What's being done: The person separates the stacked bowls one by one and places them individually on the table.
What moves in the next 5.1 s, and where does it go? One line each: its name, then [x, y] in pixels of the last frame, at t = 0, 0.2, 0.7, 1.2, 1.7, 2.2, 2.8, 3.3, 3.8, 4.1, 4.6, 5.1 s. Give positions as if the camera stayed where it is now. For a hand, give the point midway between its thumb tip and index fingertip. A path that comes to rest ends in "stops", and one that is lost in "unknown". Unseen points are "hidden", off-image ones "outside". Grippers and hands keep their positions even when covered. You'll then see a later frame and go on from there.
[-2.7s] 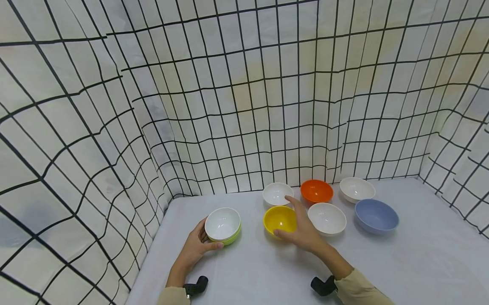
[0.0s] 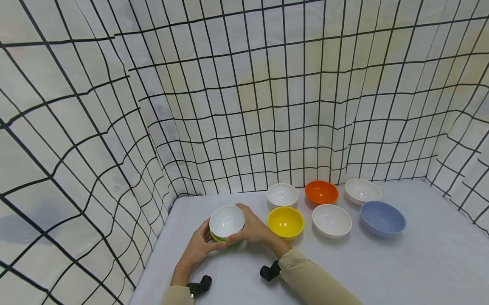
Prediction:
small white bowl: [227, 222] [229, 219] [235, 219] [239, 223] [241, 228] stops
lime green bowl: [227, 231] [227, 230] [226, 228] [226, 224] [227, 214] [231, 209] [237, 204] [240, 203] stops
left hand: [213, 227] [213, 227] [213, 226] [212, 225] [212, 215] [215, 210] [219, 207] stops
right hand: [220, 221] [223, 217] [229, 216] [232, 222] [235, 225] [236, 230] stops

